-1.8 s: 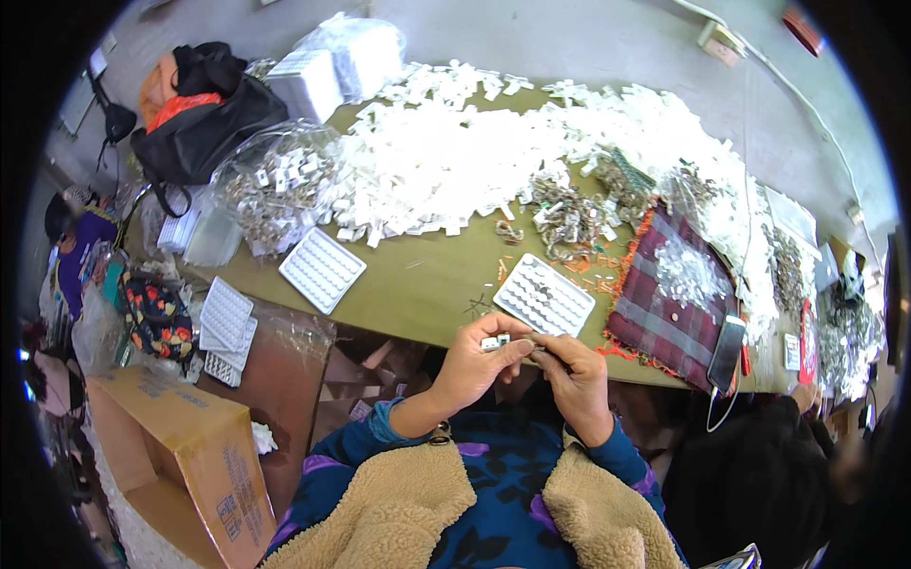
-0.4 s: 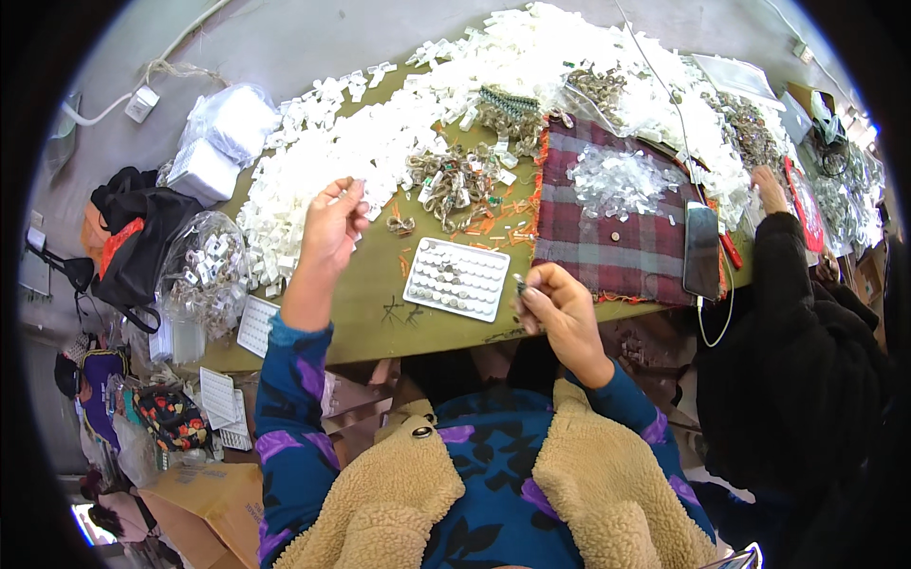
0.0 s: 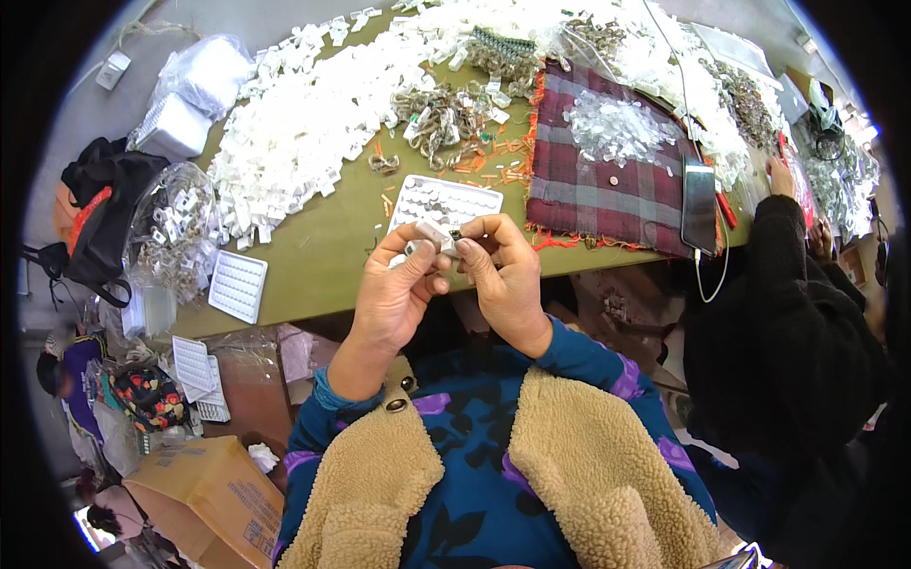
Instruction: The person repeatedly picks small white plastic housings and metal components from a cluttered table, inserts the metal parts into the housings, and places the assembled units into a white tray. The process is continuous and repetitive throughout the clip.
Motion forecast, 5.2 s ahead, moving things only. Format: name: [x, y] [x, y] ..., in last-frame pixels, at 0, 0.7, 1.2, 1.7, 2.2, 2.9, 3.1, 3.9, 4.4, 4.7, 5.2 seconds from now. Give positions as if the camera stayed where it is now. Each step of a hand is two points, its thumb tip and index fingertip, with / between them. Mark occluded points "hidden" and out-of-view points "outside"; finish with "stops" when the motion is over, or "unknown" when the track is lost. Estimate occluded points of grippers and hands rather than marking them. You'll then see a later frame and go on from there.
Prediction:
coiled wire light string with green circuit board: [457, 238] [442, 269] [448, 277] [427, 294] [436, 293] [461, 301] [455, 304] [441, 297] [444, 280] [449, 278] [455, 307]
small white plastic battery case: [399, 260] [374, 295] [374, 301] [385, 306] [375, 307] [373, 323] [384, 306] [379, 299] [381, 286] [388, 284] [400, 306]
white hinged plastic housing: [434, 235] [407, 263] [406, 272] [415, 280] [402, 289] [400, 305] [405, 285] [411, 272] [412, 261] [420, 259] [435, 279]
left hand: [425, 244]/[429, 232] [402, 275]/[413, 259] [399, 283]/[419, 269] [413, 290]/[423, 281] [415, 294]/[408, 279] [412, 314]/[412, 294] [388, 286]/[420, 280] [401, 284]/[417, 269] [402, 271]/[418, 263] [408, 270]/[422, 258] [419, 293]/[433, 278]
right hand: [457, 241]/[462, 236] [450, 268]/[452, 263] [451, 280]/[449, 277] [436, 303]/[433, 286] [446, 295]/[437, 280] [439, 310]/[442, 311] [444, 309]/[444, 303] [467, 252]/[459, 238] [469, 240]/[456, 228] [468, 246]/[457, 234] [452, 294]/[440, 276]

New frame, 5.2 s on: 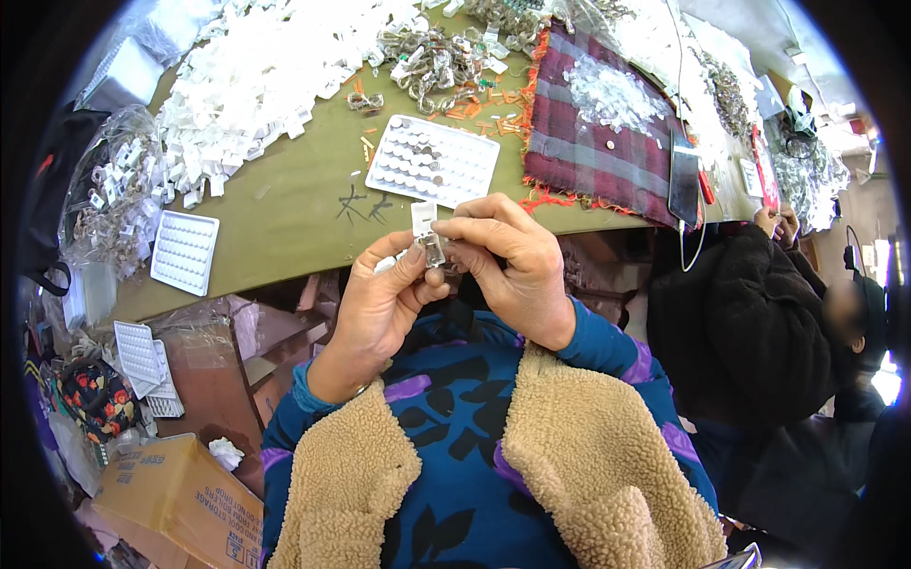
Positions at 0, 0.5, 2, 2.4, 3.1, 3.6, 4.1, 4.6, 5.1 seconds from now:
coiled wire light string with green circuit board: [450, 266] [441, 249] hidden hidden [463, 329] [449, 316] [413, 270] [417, 262] [443, 265]
small white plastic battery case: [384, 265] [392, 248] [384, 249] [371, 253] [397, 301] hidden hidden hidden [380, 254]
white hinged plastic housing: [427, 233] [432, 216] [416, 213] [404, 215] [438, 281] [425, 286] [380, 249] [390, 244] [421, 250]
left hand: [408, 249]/[423, 233] [420, 239]/[429, 220] [406, 235]/[415, 227] [394, 231]/[408, 231] [416, 283]/[442, 279] [398, 263]/[415, 276] [356, 233]/[389, 238] [367, 227]/[393, 235] [396, 238]/[417, 235]
right hand: [452, 250]/[443, 229] [451, 231]/[455, 207] [434, 236]/[432, 226] [410, 268]/[406, 240] [431, 273]/[435, 264] [440, 313]/[448, 306] [586, 160]/[588, 152] [605, 144]/[604, 142] [447, 238]/[443, 231]

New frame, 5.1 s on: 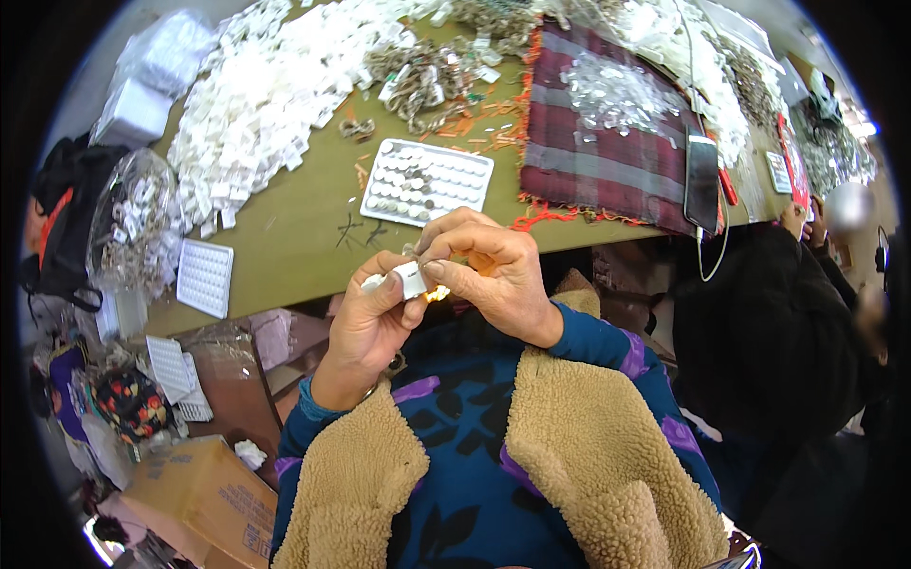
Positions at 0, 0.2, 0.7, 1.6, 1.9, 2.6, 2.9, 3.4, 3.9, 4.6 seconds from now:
coiled wire light string with green circuit board: [356, 128] [356, 128] [356, 128] [356, 128] [361, 124] [402, 269] [417, 284] [401, 290] [430, 271] [454, 304]
left hand: [386, 268]/[409, 262] [381, 275]/[403, 268] [394, 279]/[405, 279] [182, 169]/[169, 158] [355, 132]/[351, 120] [398, 247]/[398, 254] [432, 288]/[416, 277] [402, 284]/[381, 261] [420, 282]/[407, 271] [429, 298]/[448, 285]
right hand: [432, 268]/[429, 260] [419, 278]/[412, 271] [431, 287]/[422, 275] [493, 233]/[486, 224] [484, 256]/[480, 246] [429, 255]/[408, 238] [439, 281]/[430, 268] [474, 252]/[470, 228] [468, 257]/[445, 236] [459, 302]/[453, 290]

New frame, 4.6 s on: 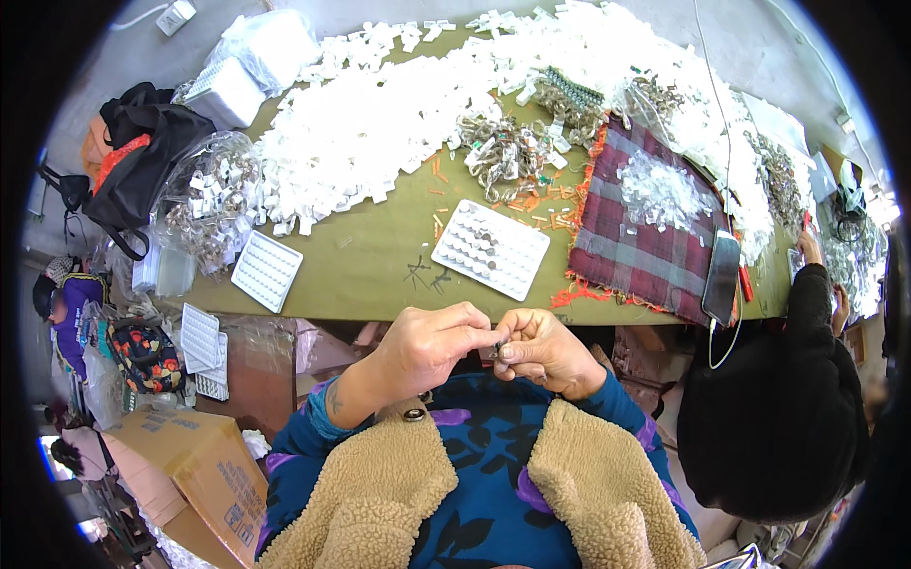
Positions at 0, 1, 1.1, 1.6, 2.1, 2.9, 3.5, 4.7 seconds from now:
coiled wire light string with green circuit board: [500, 350] [596, 273] [601, 265] [590, 265] [589, 268] [465, 292] [466, 303] [475, 314]
white hinged plastic housing: hidden hidden hidden hidden [418, 191] [436, 271] [431, 297] [437, 297]
left hand: [478, 341]/[498, 333] [375, 198]/[379, 186] [420, 206]/[421, 189] [404, 229]/[404, 219] [421, 210]/[409, 198] [440, 286]/[449, 268] [435, 311]/[435, 289] [448, 311]/[443, 294]
right hand: [502, 350]/[498, 339] [602, 263]/[599, 258] [609, 260]/[604, 257] [599, 263]/[595, 262] [595, 264]/[594, 260] [471, 290]/[466, 285] [475, 300]/[472, 299] [466, 326]/[468, 303]

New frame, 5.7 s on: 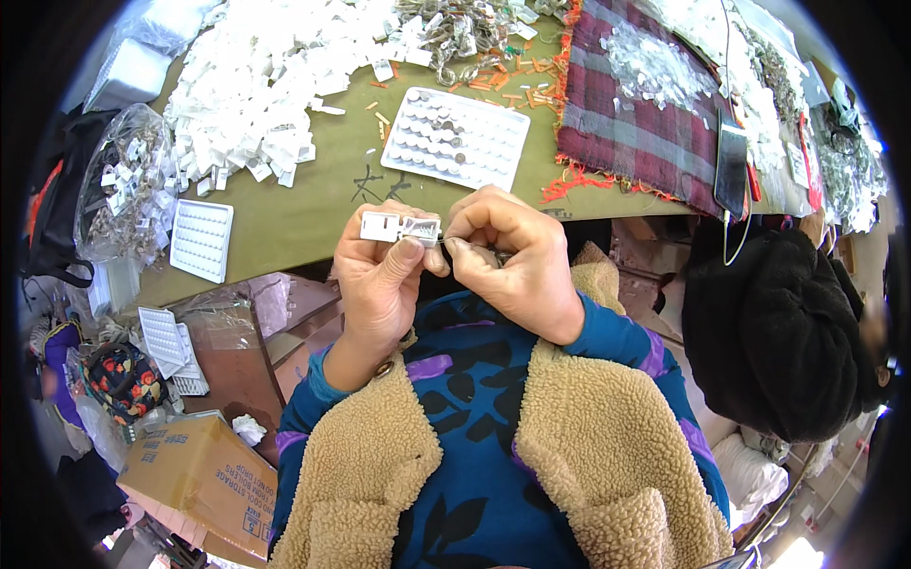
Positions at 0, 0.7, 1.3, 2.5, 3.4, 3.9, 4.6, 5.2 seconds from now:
coiled wire light string with green circuit board: [477, 252] [452, 250] hidden [453, 226] [440, 248] [434, 238] [442, 231] hidden
white hinged plastic housing: [399, 228] [405, 228] [435, 222] [425, 194] [411, 213] [408, 210] [424, 196] [405, 202]
left hand: [412, 241]/[405, 222] [413, 244]/[414, 224] [430, 235]/[443, 225] [414, 209]/[430, 193] [411, 225]/[421, 215] [408, 223]/[418, 209] [410, 217]/[431, 200] [409, 224]/[424, 211]
right hand: [453, 247]/[452, 239] [452, 249]/[452, 246] [474, 218]/[472, 207] [471, 203]/[466, 188] [479, 186]/[477, 171] [501, 180]/[487, 159] [446, 216]/[440, 198] [430, 256]/[420, 214]

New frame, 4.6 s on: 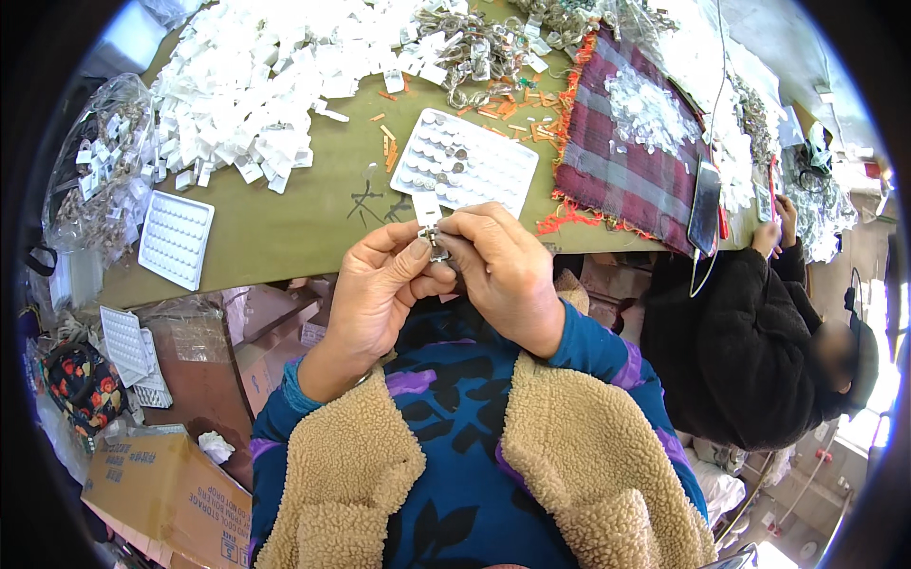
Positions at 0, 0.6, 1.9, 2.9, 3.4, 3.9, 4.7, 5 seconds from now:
coiled wire light string with green circuit board: [441, 257] hidden [456, 272] hidden hidden hidden hidden hidden
white hinged plastic housing: [428, 220] [413, 227] [434, 242] [433, 275] [437, 259] [373, 209] hidden hidden
white hinged plastic housing: hidden hidden hidden hidden hidden hidden [430, 44] [379, 67]
left hand: [411, 240]/[432, 224] [413, 249]/[427, 236] [415, 225]/[430, 226] [411, 261]/[428, 254] [426, 256]/[436, 242] [351, 209]/[370, 175] [416, 80]/[423, 68] [382, 68]/[381, 57]
right hand: [449, 244]/[448, 226] [436, 284]/[431, 241] [619, 176]/[623, 169] [462, 280]/[422, 253] [466, 257]/[465, 254] [542, 192]/[539, 183] [533, 196]/[536, 189] [545, 154]/[541, 151]

